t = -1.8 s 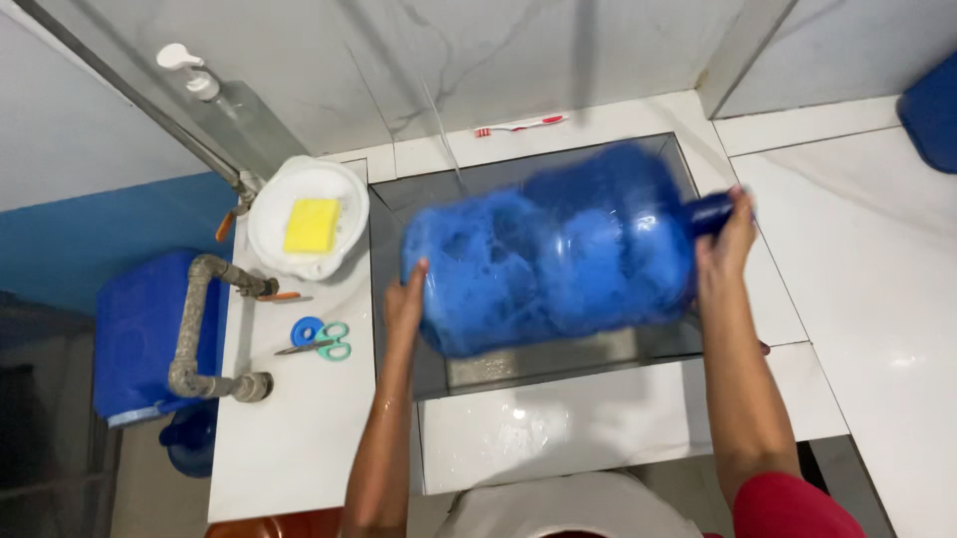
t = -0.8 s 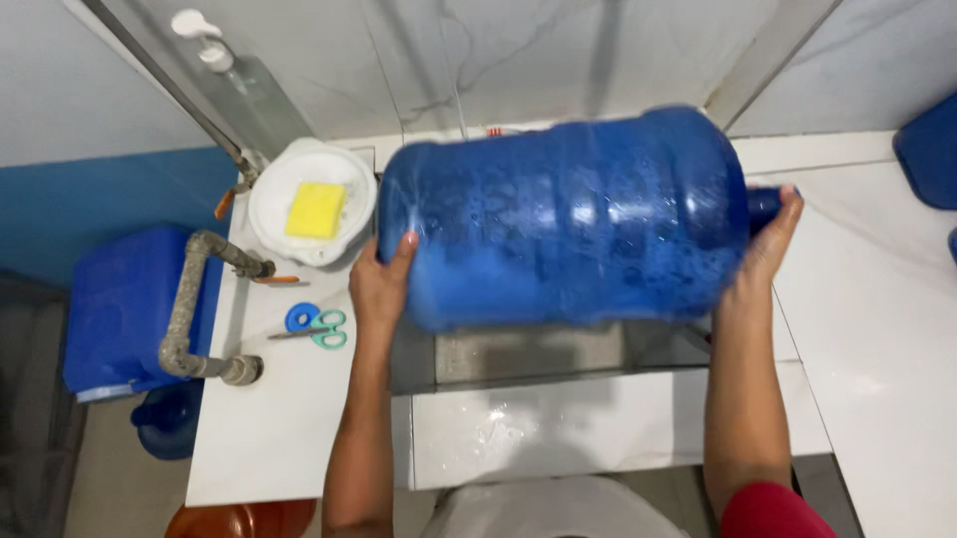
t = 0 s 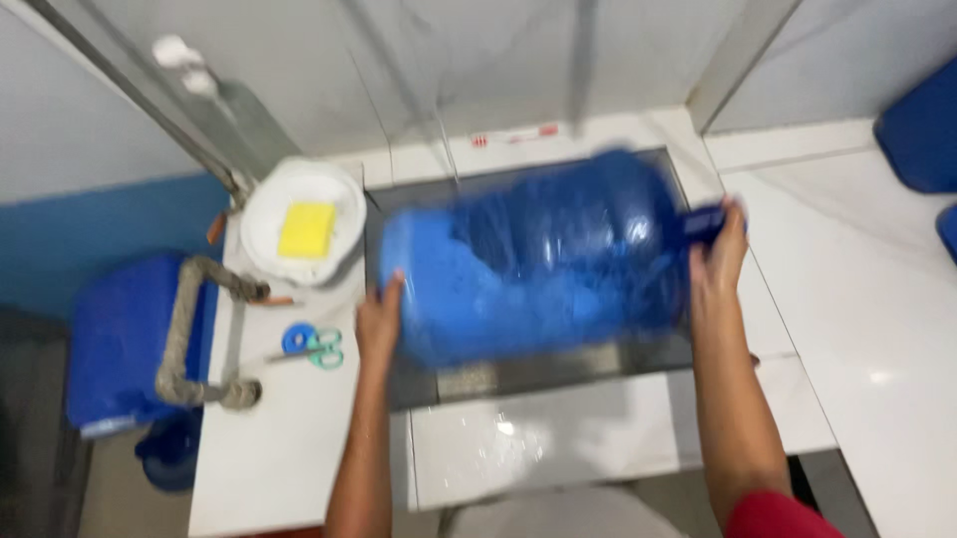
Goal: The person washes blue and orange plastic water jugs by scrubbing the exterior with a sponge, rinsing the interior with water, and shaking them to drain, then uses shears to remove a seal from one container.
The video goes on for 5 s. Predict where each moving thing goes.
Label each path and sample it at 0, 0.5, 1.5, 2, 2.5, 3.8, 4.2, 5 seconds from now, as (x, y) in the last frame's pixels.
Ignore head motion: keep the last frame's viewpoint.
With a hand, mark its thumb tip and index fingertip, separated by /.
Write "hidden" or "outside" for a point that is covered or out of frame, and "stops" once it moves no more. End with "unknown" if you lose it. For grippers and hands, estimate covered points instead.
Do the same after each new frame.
round blue water jug: (541, 262) (494, 253) (495, 285) (549, 256) (494, 262) (498, 255) (495, 252) (505, 246)
orange valve lever: (274, 300) (274, 300) (274, 300) (258, 287) (214, 274) stops
left hand: (394, 271)/(385, 281) (344, 252)/(355, 251) (440, 292)/(425, 302) (261, 284)/(273, 286) (406, 257)/(384, 247) (512, 222)/(482, 199) (491, 216)/(459, 203) (495, 208)/(461, 185)
right hand: (734, 194)/(728, 199) (616, 164)/(601, 184) (560, 245)/(559, 268) (549, 243)/(558, 211) (479, 232)/(471, 220) (443, 179)/(440, 189) stops

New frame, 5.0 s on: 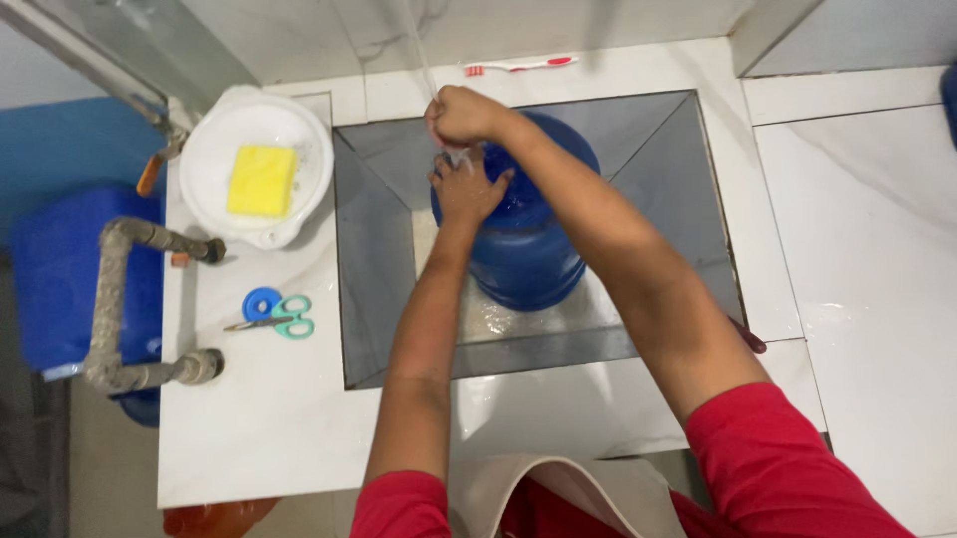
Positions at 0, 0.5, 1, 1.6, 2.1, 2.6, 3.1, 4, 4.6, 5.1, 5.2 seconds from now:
round blue water jug: (520, 217) (559, 223) (565, 208) (564, 213) (503, 233) (505, 222) (520, 233) (572, 222) (554, 232) (553, 230) (574, 236)
orange valve lever: (179, 259) (179, 259) (179, 259) (179, 259) (179, 259) (179, 259) (179, 259) (179, 259) (165, 257) (210, 285) (210, 285)
left hand: (511, 171)/(470, 139) (541, 182)/(487, 163) (534, 167)/(500, 190) (519, 174)/(485, 195) (444, 212)/(411, 218) (456, 187)/(421, 180) (535, 185)/(505, 152) (381, 228)/(375, 212) (231, 261)/(194, 238) (445, 237)/(425, 216) (489, 217)/(484, 209)
right hand: (449, 129)/(442, 142) (593, 197)/(638, 156) (625, 178)/(662, 152) (608, 176)/(644, 151) (484, 137)/(491, 141) (445, 138)/(453, 159) (448, 133)/(446, 144) (563, 195)/(588, 162) (552, 217)/(556, 180) (589, 235)/(652, 187) (607, 240)/(690, 198)

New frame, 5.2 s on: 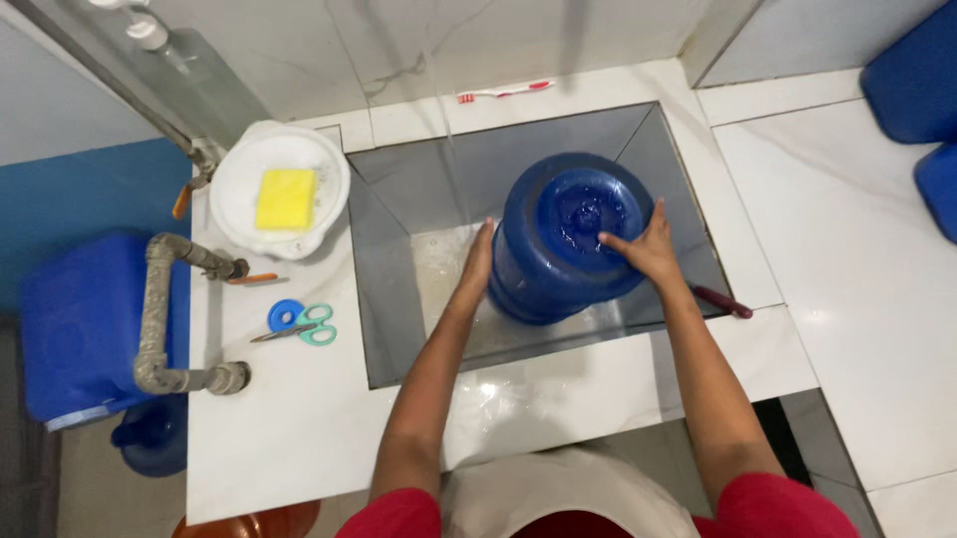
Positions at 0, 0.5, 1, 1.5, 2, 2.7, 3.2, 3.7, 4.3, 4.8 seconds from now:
round blue water jug: (570, 236) (606, 186) (607, 162) (634, 149) (586, 165) (577, 255) (613, 258) (608, 251) stops
small blue jug cap: (286, 315) (286, 315) (286, 315) (286, 315) (286, 315) (286, 315) (304, 295) (413, 214) (459, 164) (439, 154)
left hand: (493, 224)/(484, 223) (506, 157)/(508, 146) (474, 211)/(493, 210) (483, 224)/(519, 207) (398, 250)/(403, 250) (639, 259)/(610, 216) (315, 293)/(291, 292) (409, 204)/(406, 208) (444, 160)/(450, 155) (437, 150)/(445, 152)
right hand: (599, 237)/(664, 196) (739, 136)/(734, 130) (704, 138)/(680, 131) (614, 191)/(598, 181) (610, 283)/(603, 271) (638, 236)/(629, 218) (724, 228)/(712, 217) (449, 130)/(443, 144) (447, 128)/(443, 137) (438, 164)/(430, 157)

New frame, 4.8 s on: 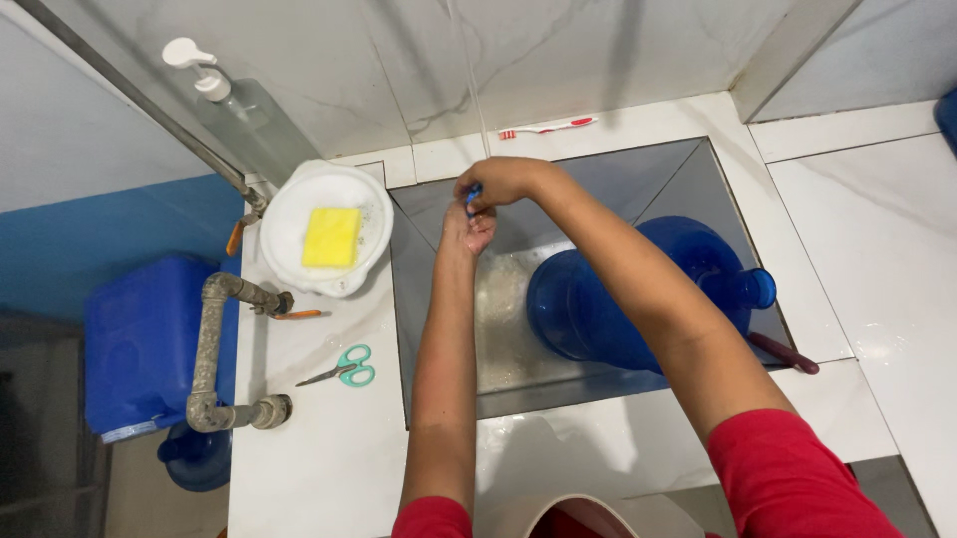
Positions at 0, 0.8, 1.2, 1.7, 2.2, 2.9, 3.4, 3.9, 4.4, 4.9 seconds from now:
round blue water jug: (646, 294) (646, 294) (646, 294) (646, 294) (646, 294) (649, 286) (605, 304) (595, 297) (656, 218) outside
small blue jug cap: (473, 197) (490, 205) (486, 195) (462, 175) (525, 231) (785, 287) (663, 311) (640, 305) (910, 173) hidden
left hand: (471, 187)/(478, 189) (472, 184)/(486, 180) (469, 179)/(477, 173) (465, 173)/(453, 166) (491, 202)/(499, 202) (740, 303)/(747, 252) (637, 297)/(649, 274) (619, 316)/(597, 273) (730, 193)/(697, 121) outside
right hand: (471, 205)/(464, 197) (477, 179)/(481, 183) (480, 176)/(482, 178) (475, 182)/(477, 167) (514, 194)/(503, 196) (748, 269)/(709, 266) (641, 290)/(623, 281) (617, 286)/(594, 283) (734, 332)/(776, 304) (753, 257)/(768, 215)

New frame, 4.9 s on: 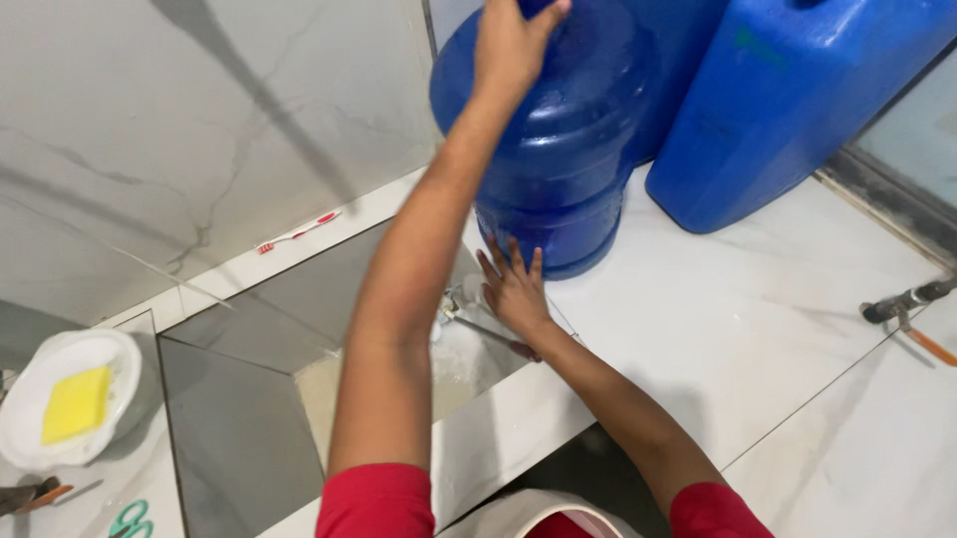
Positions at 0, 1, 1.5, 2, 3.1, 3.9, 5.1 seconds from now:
round blue water jug: (544, 127) hidden hidden hidden (528, 198) stops
round orange water jug: hidden outside outside outside outside (326, 365) (296, 394)
left hand: (569, 0)/outside outside outside outside outside (295, 314)/(267, 299) (276, 386)/(261, 369)
right hand: (488, 287)/(480, 251) (234, 506)/(219, 504) outside outside (262, 276)/(251, 285) (258, 291)/(259, 299) (171, 399)/(146, 394)

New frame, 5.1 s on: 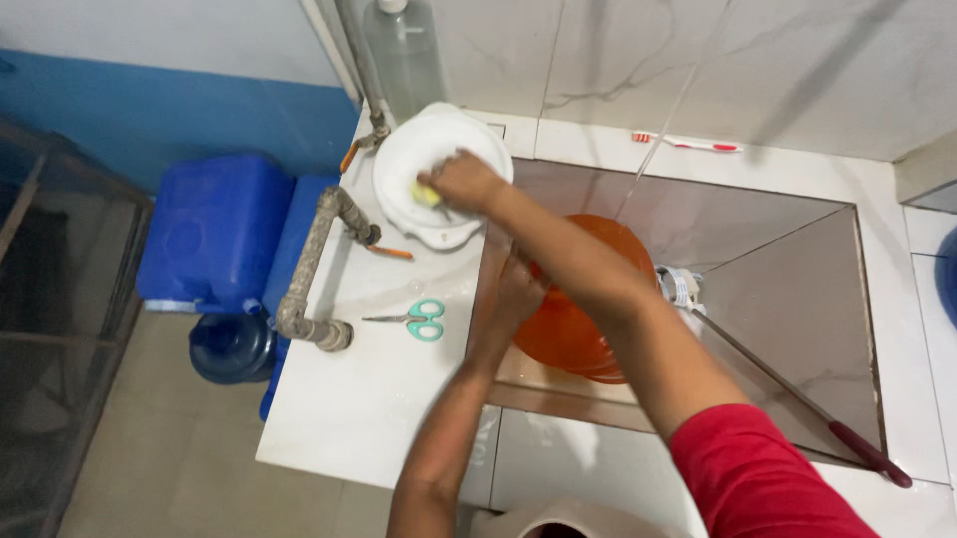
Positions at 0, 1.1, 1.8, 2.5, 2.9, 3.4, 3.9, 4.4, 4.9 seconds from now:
round orange water jug: (586, 299) (608, 314) (600, 309) (595, 320) (606, 324) (608, 320) (590, 316) (580, 310) (583, 310)
yellow sponge: (428, 191) (658, 248) (649, 298) (663, 276) (651, 256) (665, 270) (684, 290) (676, 297) (665, 293)
left hand: (553, 268)/(544, 239) (602, 272)/(588, 251) (541, 271)/(527, 258) (525, 294)/(527, 282) (540, 316)/(541, 297) (543, 305)/(540, 299) (515, 281)/(508, 274) (498, 272)/(491, 270) (501, 266)/(492, 265)
right hand: (435, 202)/(416, 180) (603, 267)/(600, 241) (582, 306)/(588, 281) (621, 275)/(626, 263) (611, 260)/(614, 249) (629, 273)/(626, 269) (631, 287)/(612, 285) (621, 302)/(618, 303) (624, 295)/(619, 292)

